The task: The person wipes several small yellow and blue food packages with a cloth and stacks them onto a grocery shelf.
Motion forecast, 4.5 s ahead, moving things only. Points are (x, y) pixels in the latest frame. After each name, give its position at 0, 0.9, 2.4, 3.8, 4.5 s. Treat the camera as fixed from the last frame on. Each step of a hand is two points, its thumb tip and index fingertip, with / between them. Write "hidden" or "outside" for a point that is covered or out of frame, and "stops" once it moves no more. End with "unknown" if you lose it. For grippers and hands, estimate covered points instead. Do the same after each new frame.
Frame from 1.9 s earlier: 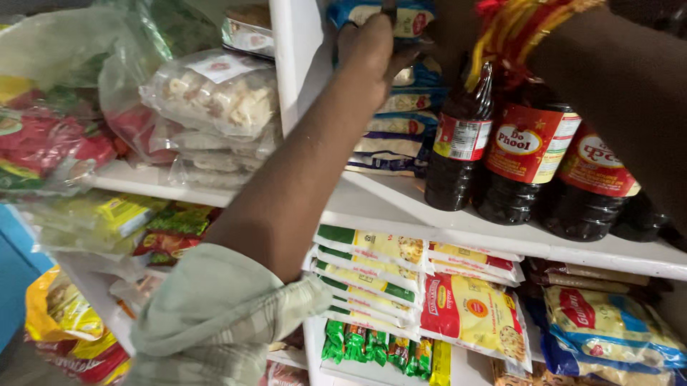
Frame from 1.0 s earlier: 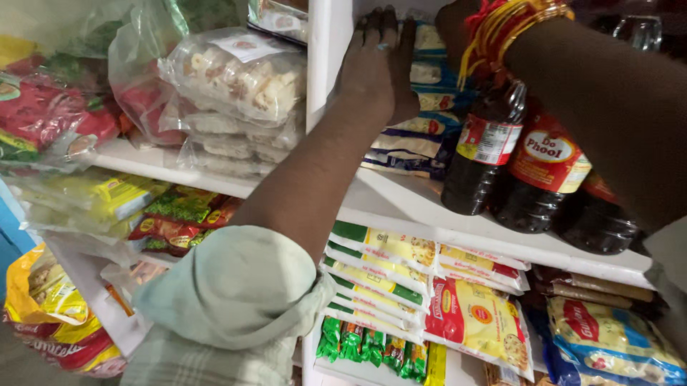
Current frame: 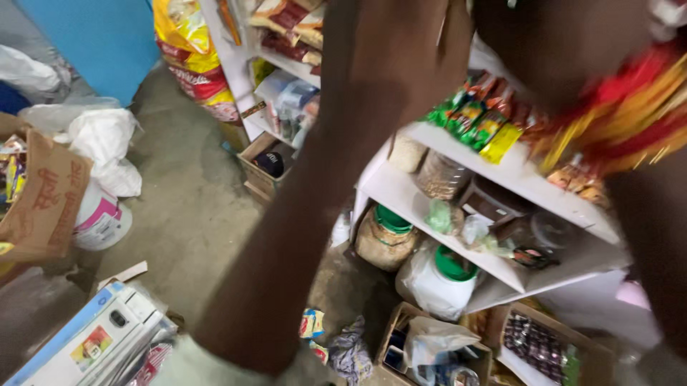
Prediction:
purple and yellow cloth: (350, 352) (350, 352) (340, 338) (315, 353) (323, 363)
yellow and blue sooji packet: hidden (294, 356) (319, 352) (305, 352) (307, 345)
left hand: (451, 17)/(434, 13) (326, 343)/(324, 330) (304, 344)/(311, 341) (285, 346)/(313, 332) (287, 345)/(313, 330)

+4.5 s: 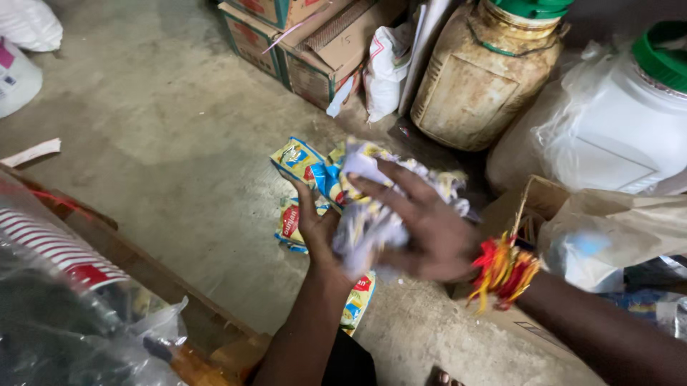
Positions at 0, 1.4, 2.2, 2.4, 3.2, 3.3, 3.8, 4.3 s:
purple and yellow cloth: (389, 204) (389, 170) (383, 225) (423, 230) (422, 184) (413, 194) (392, 198) (396, 237)
yellow and blue sooji packet: (338, 191) (356, 198) (353, 187) (345, 190) (368, 200) (367, 201) (373, 206) (361, 190)
left hand: (294, 182)/(349, 160) (341, 182)/(365, 167) (309, 174)/(342, 159) (295, 173)/(326, 155) (308, 174)/(343, 156) (309, 174)/(341, 157) (316, 174)/(351, 159) (299, 174)/(344, 156)
right hand: (385, 250)/(373, 175) (391, 225)/(373, 168) (408, 278)/(375, 222) (422, 264)/(400, 210) (422, 182)/(415, 159) (417, 197)/(407, 173) (405, 210)/(397, 159) (410, 260)/(384, 209)

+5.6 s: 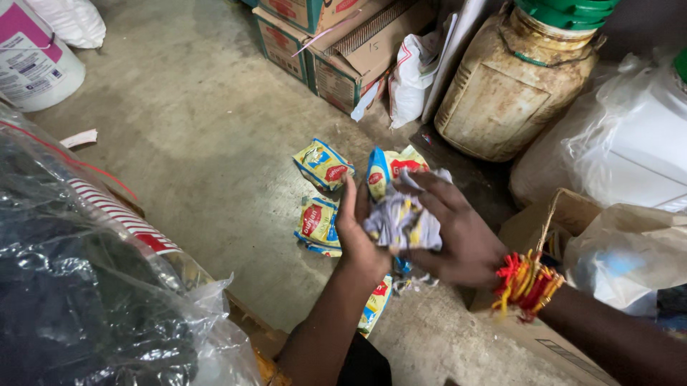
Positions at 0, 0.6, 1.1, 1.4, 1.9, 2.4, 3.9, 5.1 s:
purple and yellow cloth: (406, 218) (449, 215) (446, 236) (442, 241) (510, 167) (418, 231) (426, 236) (437, 229)
yellow and blue sooji packet: (395, 193) (410, 183) (421, 186) (399, 191) (408, 205) (388, 190) (396, 196) (381, 190)
left hand: (342, 178)/(385, 168) (353, 181)/(378, 170) (376, 184)/(403, 178) (388, 188)/(380, 166) (392, 207)/(393, 182) (353, 179)/(380, 167) (350, 179)/(384, 165) (389, 199)/(379, 179)
right hand: (405, 258)/(402, 185) (445, 234)/(444, 192) (453, 199)/(428, 193) (438, 215)/(431, 200) (509, 166)/(509, 143) (433, 262)/(402, 205) (433, 256)/(416, 201) (552, 112)/(560, 67)

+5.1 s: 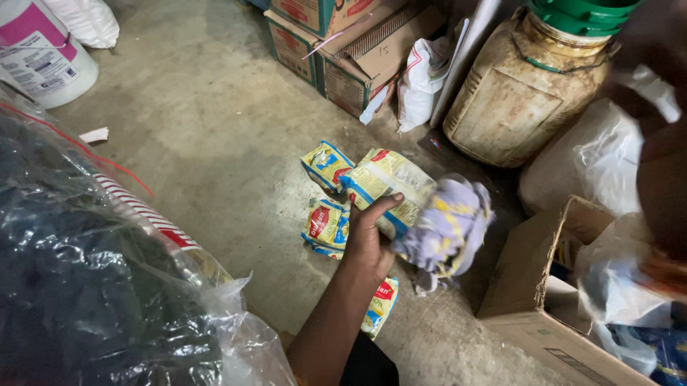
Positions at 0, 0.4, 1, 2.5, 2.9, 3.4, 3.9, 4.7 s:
purple and yellow cloth: (445, 231) (421, 296) (421, 296) (416, 203) (438, 220) (411, 218) (466, 201) (501, 195)
yellow and blue sooji packet: (391, 191) (404, 196) (399, 197) (386, 187) (380, 190) (379, 184) (418, 155) (381, 183)
left hand: (399, 200)/(389, 179) (393, 193)/(388, 171) (384, 195)/(379, 173) (370, 193)/(395, 184) (351, 191)/(371, 180) (346, 188)/(367, 175) (376, 189)/(387, 171) (378, 181)/(379, 162)

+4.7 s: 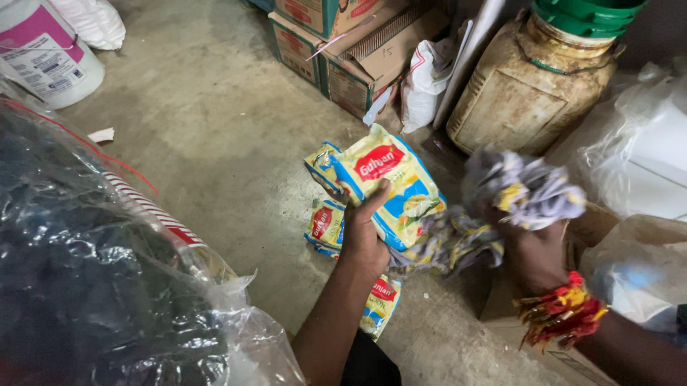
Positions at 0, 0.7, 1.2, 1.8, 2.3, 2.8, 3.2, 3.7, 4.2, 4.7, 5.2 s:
purple and yellow cloth: (510, 198) (405, 229) (405, 197) (422, 192) (451, 234) (411, 230) (421, 306) (423, 293) stops
yellow and blue sooji packet: (389, 186) (390, 175) (381, 189) (385, 190) (378, 186) (394, 178) (378, 188) (415, 178) (521, 71) hidden hidden
left hand: (386, 183)/(387, 164) (363, 180)/(402, 181) (356, 175)/(403, 167) (358, 175)/(403, 164) (332, 174)/(369, 154) (338, 179)/(383, 166) (324, 178)/(352, 157) (417, 191)/(404, 167) (502, 6)/(483, 5) unknown
right hand: (494, 210)/(499, 182) (448, 270)/(430, 225) (434, 240)/(418, 188) (447, 240)/(443, 182) (460, 271)/(462, 221) (446, 279)/(418, 231) (475, 342)/(436, 296) (428, 218)/(422, 178) (568, 89)/(501, 91) unknown

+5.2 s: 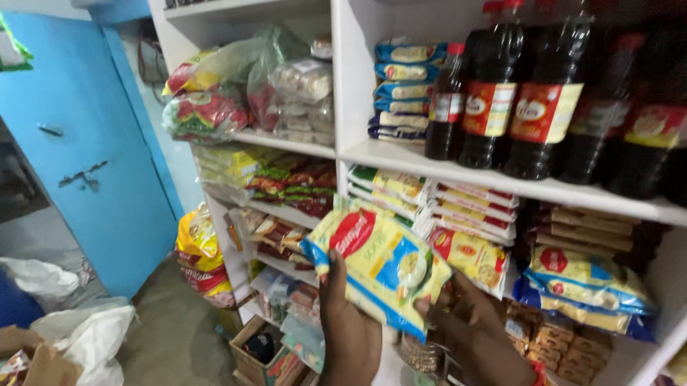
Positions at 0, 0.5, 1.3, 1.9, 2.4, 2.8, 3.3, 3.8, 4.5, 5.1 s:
yellow and blue sooji packet: (378, 266) (401, 63) (417, 7) (439, 20) (440, 22) (437, 28) hidden hidden hidden hidden
left hand: (332, 255)/(350, 233) (396, 72)/(392, 63) (420, 2)/outside (429, 52)/(437, 19) (432, 69)/(432, 3) (425, 78)/(429, 10) (395, 75)/(407, 46) unknown
right hand: (419, 297)/(428, 260) (450, 63)/(456, 53) (476, 56)/(480, 27) (475, 50)/(481, 24) (485, 59)/(491, 35) (494, 55)/(500, 32) (459, 81)/(459, 58) (352, 299)/(347, 265) outside outside

